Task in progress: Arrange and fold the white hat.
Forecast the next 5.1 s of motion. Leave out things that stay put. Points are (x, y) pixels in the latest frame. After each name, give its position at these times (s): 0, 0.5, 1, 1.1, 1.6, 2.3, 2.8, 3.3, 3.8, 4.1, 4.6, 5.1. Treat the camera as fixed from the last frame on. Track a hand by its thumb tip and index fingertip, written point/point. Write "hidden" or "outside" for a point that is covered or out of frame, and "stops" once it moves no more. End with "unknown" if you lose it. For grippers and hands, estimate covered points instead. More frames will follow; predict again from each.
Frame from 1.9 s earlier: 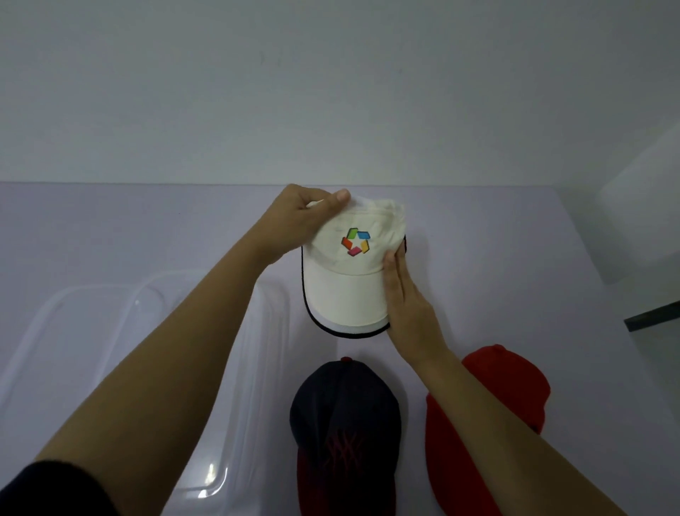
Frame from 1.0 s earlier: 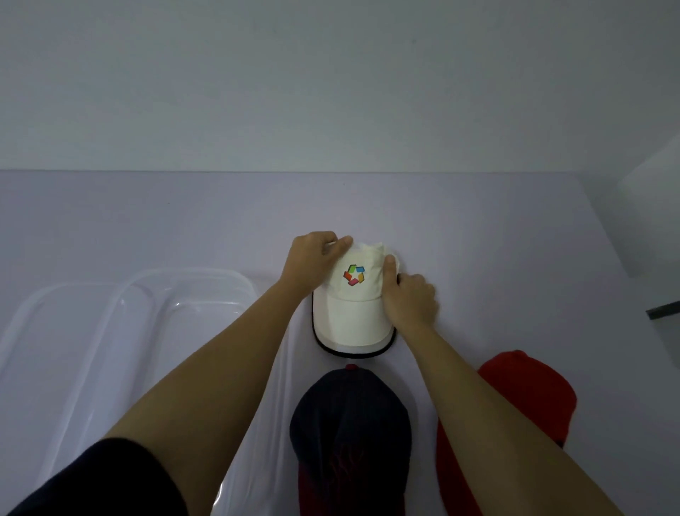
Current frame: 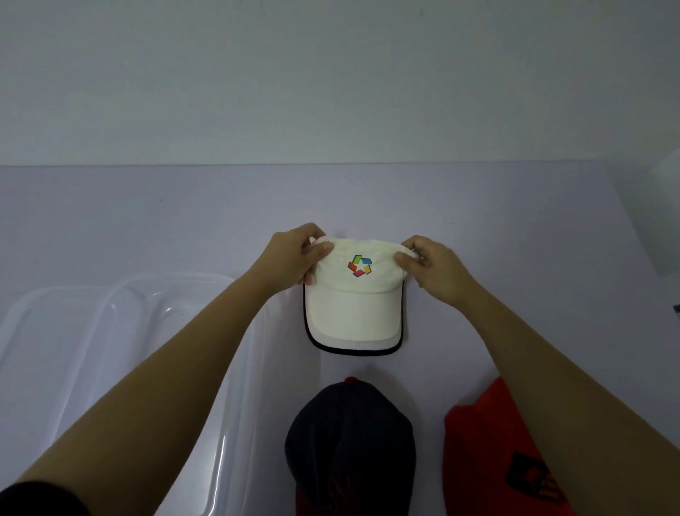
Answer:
left hand: (328, 240)/(324, 245) (327, 241)/(336, 248) (349, 249)/(348, 250) (351, 249)/(348, 256) (337, 249)/(334, 254) (334, 251)/(328, 245) (319, 246)/(322, 262) (319, 248)/(322, 235) (326, 263)/(330, 252) (321, 239)/(309, 221) (349, 242)/(353, 246) (339, 247)/(335, 245)
right hand: (395, 253)/(397, 258) (391, 251)/(395, 263) (380, 248)/(373, 256) (380, 245)/(384, 265) (391, 252)/(394, 259) (394, 256)/(389, 251) (392, 251)/(399, 270) (391, 245)/(385, 233) (389, 265)/(381, 253) (390, 249)/(391, 225) (369, 248)/(364, 245) (371, 246)/(374, 245)

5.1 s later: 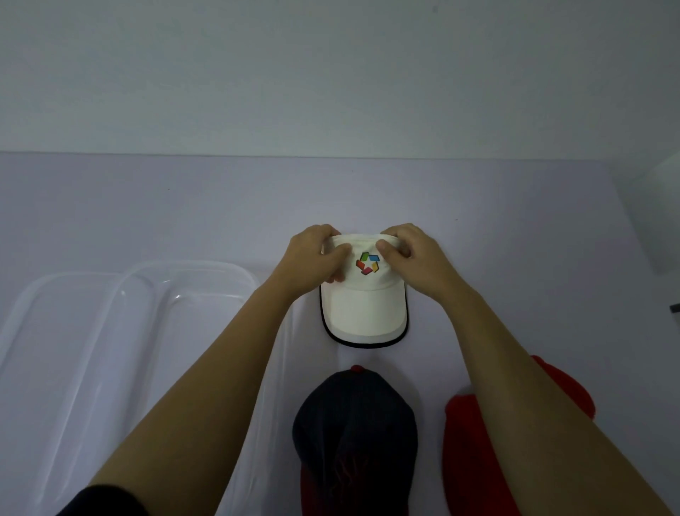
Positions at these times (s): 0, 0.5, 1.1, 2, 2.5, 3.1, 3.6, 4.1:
red cap with black patch: (491, 445) (491, 445) (505, 444) (494, 444) (509, 453) stops
left hand: (347, 241)/(343, 239) (371, 224)/(358, 203) (519, 376)/(497, 377) (521, 400)/(526, 376) (546, 410)/(543, 382) (520, 373)/(515, 365) (478, 387)/(486, 401) (468, 390)/(477, 393)
right hand: (378, 241)/(380, 240) (420, 222)/(422, 199) (592, 396)/(562, 388) (598, 410)/(571, 426) (627, 407)/(578, 429) (582, 376)/(542, 382) (574, 372)/(572, 409) (569, 374)/(575, 413)

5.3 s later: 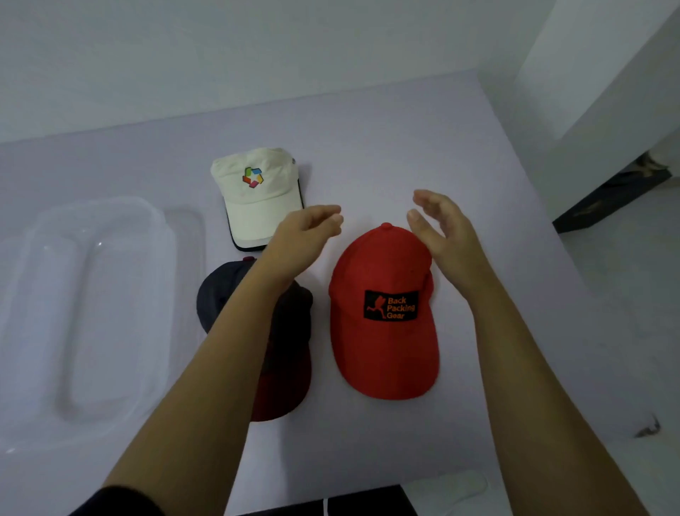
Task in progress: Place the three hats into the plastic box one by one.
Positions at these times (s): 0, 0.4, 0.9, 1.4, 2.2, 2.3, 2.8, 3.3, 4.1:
navy cap with maroon brim: (271, 340) (271, 340) (232, 336) (233, 340) (229, 343) (232, 343) (151, 350) (3, 359) (63, 345)
left hand: (334, 216)/(339, 208) (190, 261)/(193, 242) (201, 279)/(215, 283) (212, 282)/(216, 302) (209, 275)/(209, 297) (209, 274)/(210, 296) (118, 233)/(139, 271) (7, 296)/(66, 280) (65, 310)/(88, 310)
right hand: (405, 212)/(406, 192) (295, 258)/(290, 242) (266, 272)/(257, 277) (258, 276)/(257, 283) (240, 282)/(253, 280) (246, 279)/(254, 280) (197, 258)/(191, 263) (61, 240)/(49, 244) (125, 320)/(149, 293)

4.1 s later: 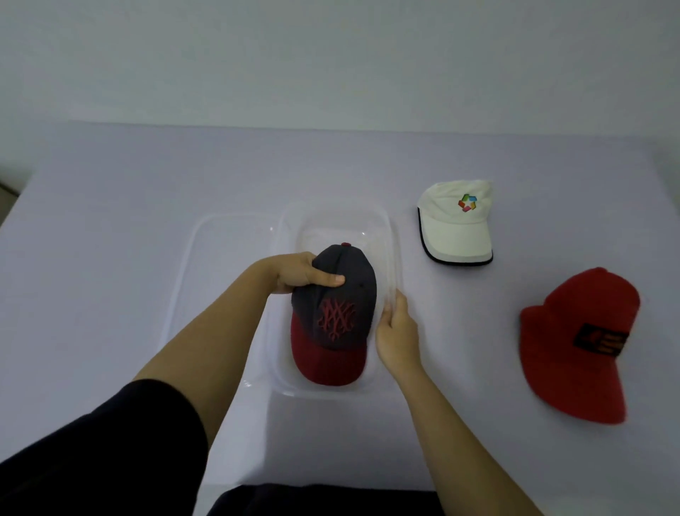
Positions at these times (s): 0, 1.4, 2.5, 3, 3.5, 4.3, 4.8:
red cap with black patch: (582, 344) (568, 339) (594, 345) (479, 311) (321, 224) (320, 160) (337, 252)
navy cap with maroon brim: (334, 314) (350, 322) (350, 322) (350, 322) (350, 322) (329, 320) (331, 322)
left hand: (342, 285)/(343, 288) (597, 317)/(568, 303) (609, 319)/(606, 308) (508, 288)/(491, 270) (297, 191)/(314, 186) (306, 150)/(320, 142) (329, 273)/(339, 270)
right hand: (386, 304)/(393, 285) (617, 330)/(660, 304) (657, 309)/(643, 289) (552, 249)/(507, 280) (385, 250)/(381, 235) (334, 316)/(335, 272) (336, 315)/(344, 274)

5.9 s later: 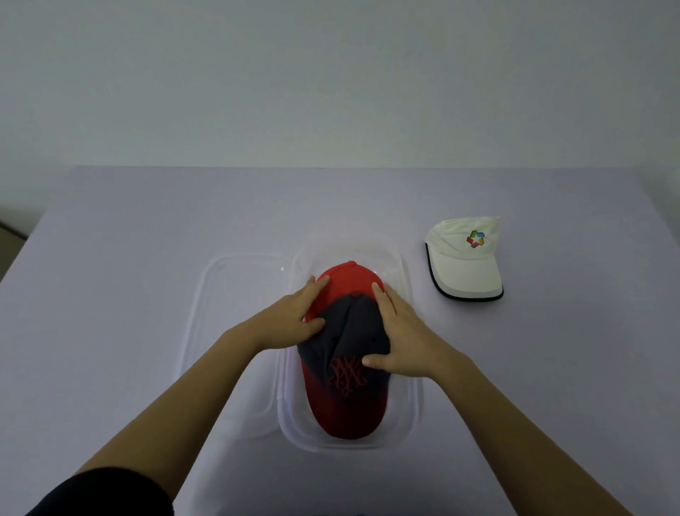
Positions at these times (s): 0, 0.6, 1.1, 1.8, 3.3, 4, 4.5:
white cap with colorful star logo: (464, 257) (464, 257) (464, 257) (468, 263) (356, 193) (374, 271) (373, 271)
red cap with black patch: (346, 284) (355, 287) (349, 289) (349, 289) (341, 289) (344, 311) (350, 303)
navy cap with maroon brim: (344, 366) (348, 365) (335, 377) (335, 377) (343, 368) (346, 381) (348, 384)
left hand: (326, 319)/(329, 281) (327, 313)/(325, 279) (387, 235)/(385, 203) (478, 248)/(476, 237) (342, 181)/(328, 184) (356, 268)/(343, 264) (339, 287)/(338, 279)
right hand: (361, 359)/(376, 280) (364, 354)/(376, 278) (418, 298)/(453, 253) (464, 288)/(500, 249) (359, 356)/(364, 270) (358, 382)/(364, 282) (369, 351)/(368, 277)

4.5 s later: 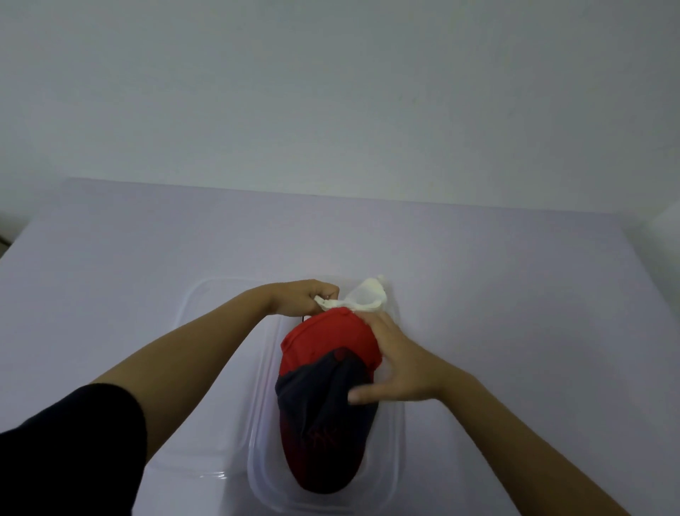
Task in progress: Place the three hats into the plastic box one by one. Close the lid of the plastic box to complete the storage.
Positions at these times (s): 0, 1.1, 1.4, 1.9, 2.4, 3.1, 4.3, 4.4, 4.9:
white cap with colorful star logo: (357, 301) (339, 295) stops
navy cap with maroon brim: (324, 419) (331, 407) (331, 407) (331, 407) (333, 409) (325, 413) stops
clear plastic lid: (209, 372) (209, 372) (209, 372) (209, 372) (209, 372) (209, 372) (215, 359) (189, 343) (320, 354)
left hand: (321, 316)/(320, 309) (320, 282)/(312, 288) (302, 275)/(305, 276) (303, 320)/(291, 326) (308, 358)/(289, 371) (320, 357)/(305, 327) (180, 358)/(147, 356) (158, 345)/(127, 319) (263, 348)/(245, 314)
right hand: (346, 388)/(350, 308) (366, 291)/(370, 294) (384, 293)/(380, 289) (364, 325)/(377, 331) (359, 368)/(377, 377) (347, 359)/(357, 329) (347, 363)/(359, 330) (346, 361)/(362, 326) (385, 336)/(398, 312)

